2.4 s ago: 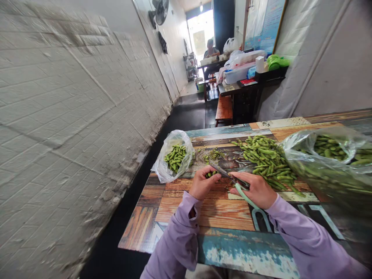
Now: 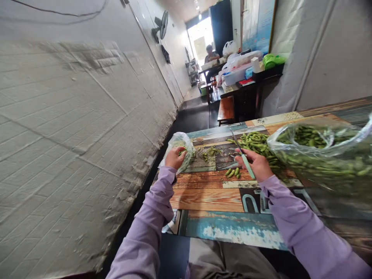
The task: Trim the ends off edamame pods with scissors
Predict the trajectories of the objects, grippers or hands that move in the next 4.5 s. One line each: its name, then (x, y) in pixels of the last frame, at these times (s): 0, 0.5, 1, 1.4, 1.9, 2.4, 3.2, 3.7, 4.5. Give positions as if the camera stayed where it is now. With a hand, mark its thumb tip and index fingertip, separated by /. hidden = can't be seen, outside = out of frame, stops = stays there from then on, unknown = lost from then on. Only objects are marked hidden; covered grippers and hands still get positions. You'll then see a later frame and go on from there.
scissors with mint-green handles: (243, 156) (243, 157) (238, 160) (234, 167) (228, 172) stops
handful of green edamame pods: (233, 172) (234, 170) (212, 167) (209, 165) stops
left hand: (186, 152)/(186, 150) (231, 171)/(228, 169) (219, 163)/(213, 165) (213, 163)/(215, 162) (213, 164)/(214, 162) (215, 164)/(216, 165) (207, 160)/(206, 161) (213, 163)/(211, 163) (212, 163)/(211, 163)
right hand: (236, 158)/(237, 150) (236, 157)/(234, 151) (231, 162)/(232, 154) (229, 170)/(230, 160) (226, 179)/(223, 163) (226, 179)/(223, 165) (228, 174)/(226, 161) (226, 176)/(224, 163) (226, 175)/(224, 164)

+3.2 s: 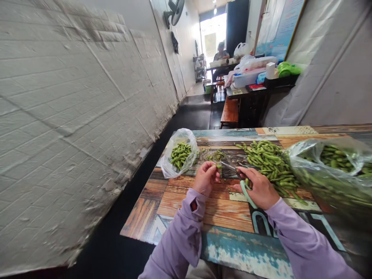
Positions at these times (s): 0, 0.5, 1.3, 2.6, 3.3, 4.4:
scissors with mint-green handles: (241, 179) (239, 181) (239, 180) (252, 169) (240, 178) (238, 179)
handful of green edamame pods: (214, 169) (219, 172) (216, 171) (235, 179) (218, 171) (218, 170)
left hand: (217, 166)/(214, 166) (225, 171)/(220, 170) (223, 170)/(221, 170) (240, 180)/(238, 181) (229, 171)/(228, 169) (228, 170)/(226, 171)
right hand: (237, 185)/(236, 169) (235, 187)/(234, 171) (236, 186)/(234, 172) (247, 171)/(249, 158) (237, 187)/(235, 168) (237, 188)/(235, 173)

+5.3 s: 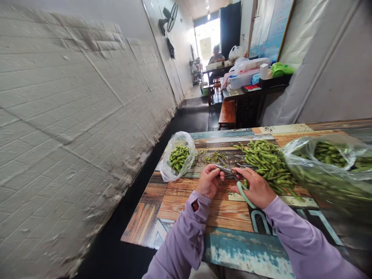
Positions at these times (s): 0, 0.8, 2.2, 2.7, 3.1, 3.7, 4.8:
scissors with mint-green handles: (237, 179) (239, 180) (256, 166) (252, 166) (242, 175) (238, 181) (237, 179)
handful of green edamame pods: (216, 173) (217, 173) (242, 180) (226, 171) (222, 172) (216, 172) (217, 174)
left hand: (221, 170)/(217, 170) (224, 170)/(219, 170) (249, 182)/(244, 183) (238, 174)/(232, 173) (228, 171)/(228, 170) (228, 173)/(223, 171) (221, 168)/(216, 168)
right hand: (233, 188)/(232, 170) (235, 186)/(233, 172) (249, 168)/(250, 156) (246, 170)/(247, 158) (237, 182)/(236, 168) (234, 189)/(233, 171) (233, 188)/(232, 170)

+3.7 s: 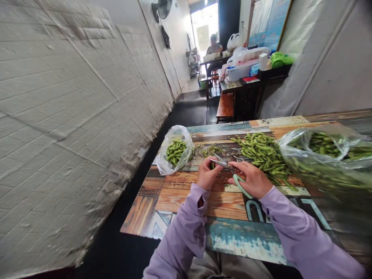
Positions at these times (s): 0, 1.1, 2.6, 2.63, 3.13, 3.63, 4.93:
scissors with mint-green handles: (234, 173) (233, 171) (252, 155) (254, 154) (267, 149) (270, 151) (239, 166)
left hand: (224, 166)/(219, 164) (216, 161)/(212, 161) (205, 150)/(202, 142) (212, 153)/(210, 143) (281, 149)/(295, 152) (263, 171)/(263, 167) (214, 163)/(215, 158)
right hand: (230, 180)/(229, 164) (229, 180)/(228, 163) (248, 157)/(250, 146) (249, 157)/(252, 145) (262, 152)/(266, 137) (264, 152)/(268, 141) (236, 169)/(237, 158)

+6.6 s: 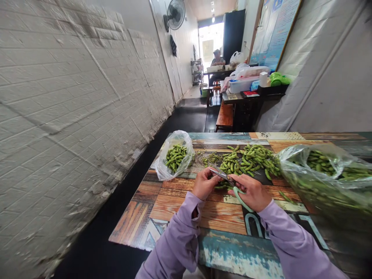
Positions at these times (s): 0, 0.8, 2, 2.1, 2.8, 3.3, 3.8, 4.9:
scissors with mint-green handles: (233, 183) (236, 180) (233, 183) (233, 183) (234, 183) (241, 178) stops
handful of green edamame pods: (212, 176) (206, 172) (211, 174) (211, 175) (212, 173) (215, 177) (220, 183) (213, 176)
left hand: (222, 176)/(219, 176) (210, 167)/(204, 170) (221, 173)/(219, 173) (221, 174)/(220, 174) (221, 173)/(217, 174) (223, 178)/(220, 181) (224, 190)/(223, 189) (222, 175)/(219, 176)
right hand: (232, 192)/(228, 178) (231, 187)/(230, 172) (230, 191)/(228, 176) (230, 191)/(228, 176) (232, 189)/(229, 178) (235, 181)/(236, 170) (235, 183)/(235, 172) (235, 183)/(233, 172)

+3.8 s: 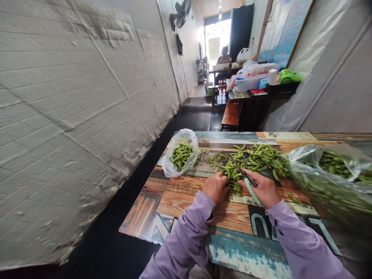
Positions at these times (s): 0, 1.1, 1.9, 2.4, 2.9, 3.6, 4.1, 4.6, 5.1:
handful of green edamame pods: (226, 181) (219, 174) (222, 173) (218, 173) (218, 174) (218, 174) (212, 173) (216, 177) (217, 177)
left hand: (229, 188)/(228, 187) (229, 173)/(225, 174) (228, 170)/(228, 170) (229, 173)/(228, 175) (230, 173)/(229, 175) (229, 174)/(230, 176) (217, 165)/(214, 166) (223, 168)/(220, 170) (223, 169)/(220, 171)
right hand: (241, 182)/(241, 171) (241, 181)/(239, 171) (240, 183)/(239, 171) (237, 189)/(235, 173) (237, 190)/(235, 175) (239, 189)/(235, 177) (237, 187)/(236, 172) stops

